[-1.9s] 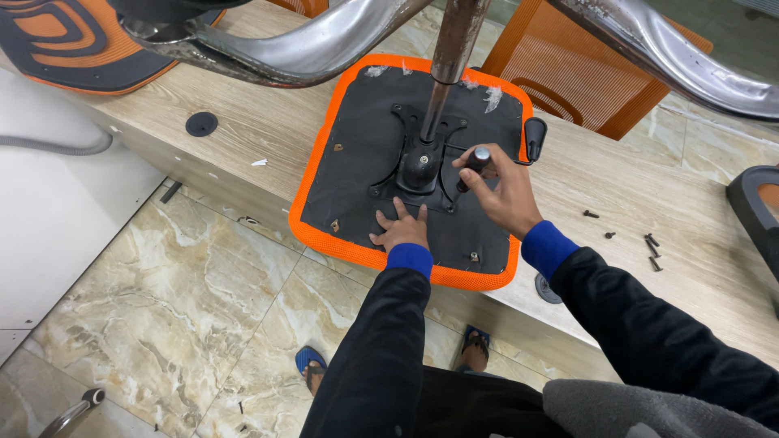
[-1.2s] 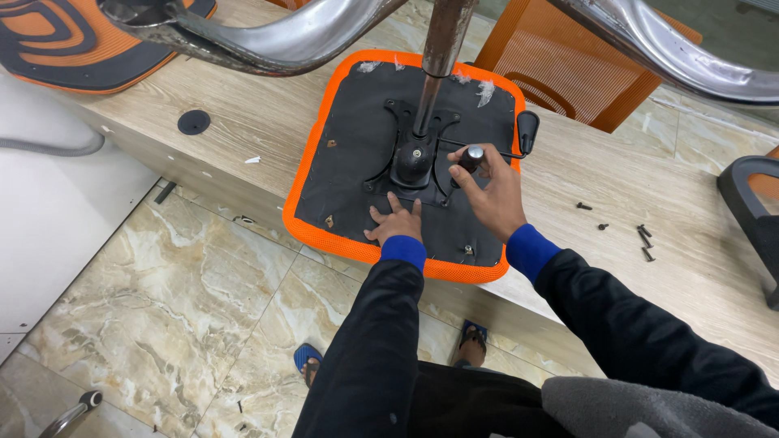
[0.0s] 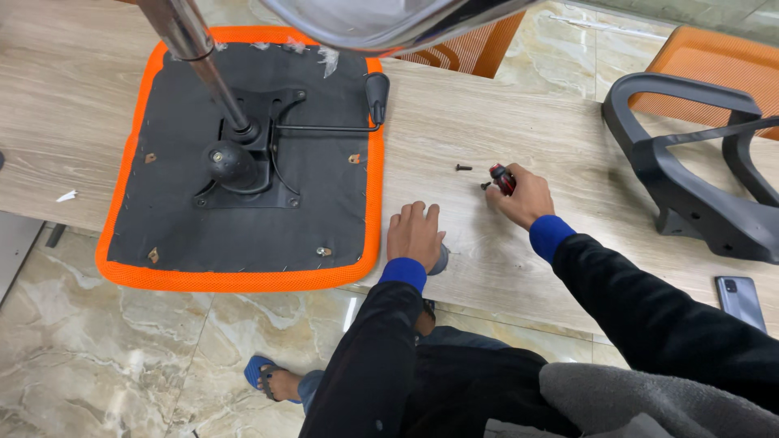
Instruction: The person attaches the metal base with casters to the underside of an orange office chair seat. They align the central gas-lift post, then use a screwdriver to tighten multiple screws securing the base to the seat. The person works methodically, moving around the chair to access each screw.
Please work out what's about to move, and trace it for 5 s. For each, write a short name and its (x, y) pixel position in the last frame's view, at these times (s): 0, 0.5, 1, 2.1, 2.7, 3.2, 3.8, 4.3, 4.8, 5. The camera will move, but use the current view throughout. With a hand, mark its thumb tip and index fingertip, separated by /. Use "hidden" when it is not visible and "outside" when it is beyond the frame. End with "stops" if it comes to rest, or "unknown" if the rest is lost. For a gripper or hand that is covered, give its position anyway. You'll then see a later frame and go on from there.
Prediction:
red and black screwdriver: (503, 181) (491, 211) (511, 252) stops
small black screw: (484, 185) (484, 185) (480, 178) (478, 184) (498, 187) (394, 192) (248, 233) (240, 225) hidden hidden
left hand: (442, 234)/(434, 212) (445, 223)/(432, 197) (433, 218)/(421, 190) (471, 262)/(477, 236) (475, 270)/(484, 237) (344, 235)/(340, 211) (226, 252)/(222, 244) (222, 235)/(215, 228) (200, 216)/(200, 213) (196, 213)/(196, 210)
right hand: (488, 192)/(500, 182) (487, 192)/(494, 186) (489, 179)/(489, 177) (483, 192)/(485, 184) (497, 194)/(500, 189) (381, 205)/(385, 199) (215, 250)/(219, 241) (214, 236)/(214, 231) (240, 228)/(237, 228) (249, 228)/(247, 228)

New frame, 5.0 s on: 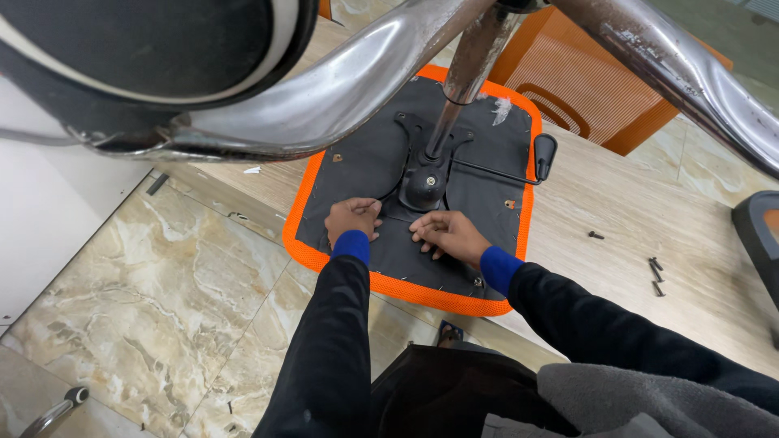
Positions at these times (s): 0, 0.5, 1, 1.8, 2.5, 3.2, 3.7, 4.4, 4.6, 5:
red and black screwdriver: (633, 320) (633, 320) (633, 320) (633, 320) (633, 320) (634, 323) (611, 293) (477, 210) (461, 198) (412, 164)
left hand: (378, 205)/(376, 202) (380, 205)/(378, 204) (385, 203)/(379, 199) (385, 204)/(381, 202) (482, 244)/(471, 230) (555, 264)/(547, 253) (549, 260)/(542, 250) (400, 225)/(393, 215) (380, 218)/(371, 208) (373, 213)/(363, 200)
right hand: (421, 231)/(413, 230) (425, 230)/(419, 229) (426, 231)/(419, 230) (434, 238)/(433, 228) (535, 250)/(535, 243) (628, 314)/(633, 309) (608, 297)/(616, 277) (480, 202)/(489, 178) (458, 189)/(465, 164) (414, 161)/(420, 137)

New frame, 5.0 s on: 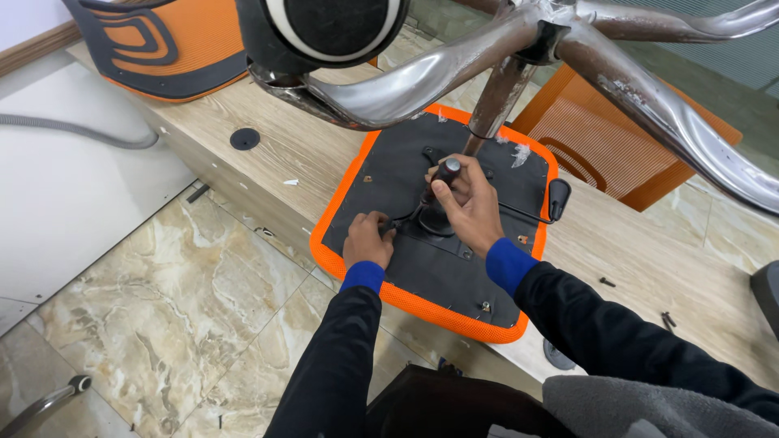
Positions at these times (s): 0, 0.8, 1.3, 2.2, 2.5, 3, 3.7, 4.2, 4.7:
red and black screwdriver: (432, 192) (427, 188) (426, 189) (424, 185) (423, 188) (420, 193) (416, 191) stops
left hand: (392, 233)/(384, 221) (399, 222)/(397, 219) (398, 222)/(397, 218) (409, 250)/(392, 214) (413, 260)/(393, 219) (412, 265)/(395, 224) (418, 281)/(394, 240) (414, 308)/(394, 242) (408, 310)/(394, 241)
right hand: (435, 184)/(443, 165) (426, 187)/(431, 167) (423, 197)/(424, 157) (419, 191)/(424, 149) (424, 190)/(428, 148) (423, 197)/(424, 155) (416, 194)/(415, 147) (415, 192)/(416, 147) (409, 190)/(406, 146)

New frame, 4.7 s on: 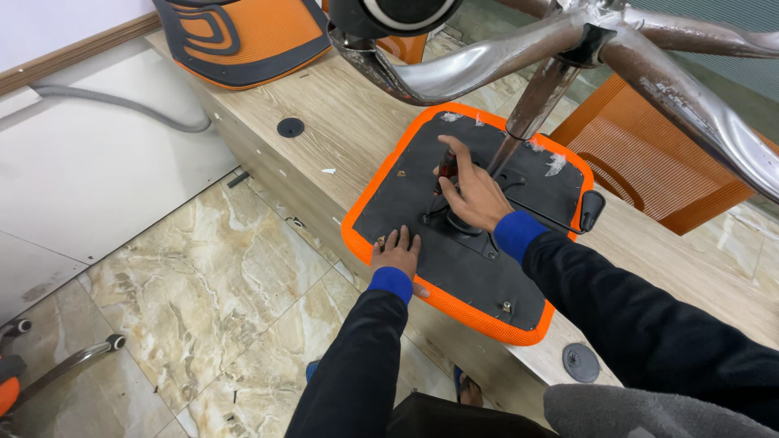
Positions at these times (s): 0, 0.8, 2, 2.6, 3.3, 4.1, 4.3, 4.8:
right hand: (439, 180)/(442, 137) (448, 188)/(455, 144) (442, 180)/(457, 136) (441, 187)/(456, 142) (446, 181)/(456, 144) (450, 178)/(463, 139) (445, 176)/(455, 143) (444, 173)/(450, 137)

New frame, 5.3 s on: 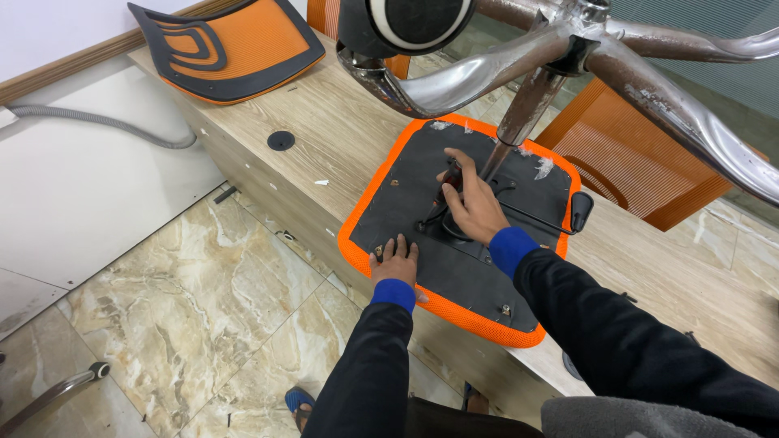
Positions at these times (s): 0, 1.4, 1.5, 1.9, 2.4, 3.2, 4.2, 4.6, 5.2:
right hand: (444, 186)/(450, 152) (451, 207)/(445, 158) (456, 204)/(448, 156) (438, 194)/(444, 154) (441, 189)/(446, 152) (443, 190)/(449, 153) (447, 191)/(453, 154) (449, 191)/(456, 151) (442, 189)/(451, 154)

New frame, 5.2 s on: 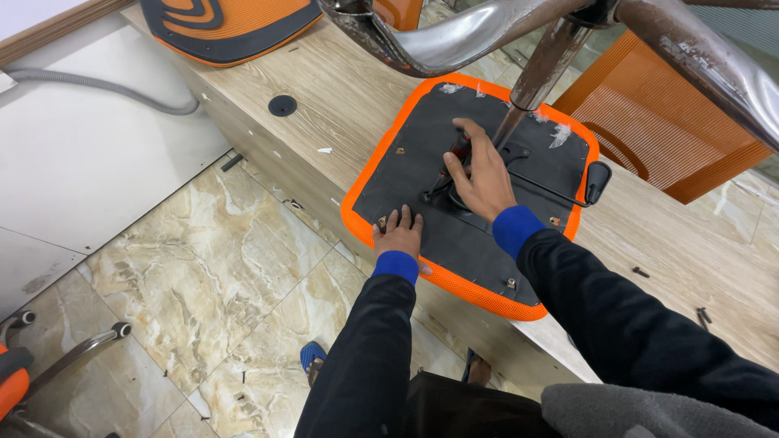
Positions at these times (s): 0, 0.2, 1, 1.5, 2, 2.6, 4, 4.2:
right hand: (449, 155)/(459, 118) (451, 155)/(461, 116) (454, 157)/(461, 120) (457, 159)/(465, 121) (453, 161)/(458, 123) (460, 159)/(469, 118) stops

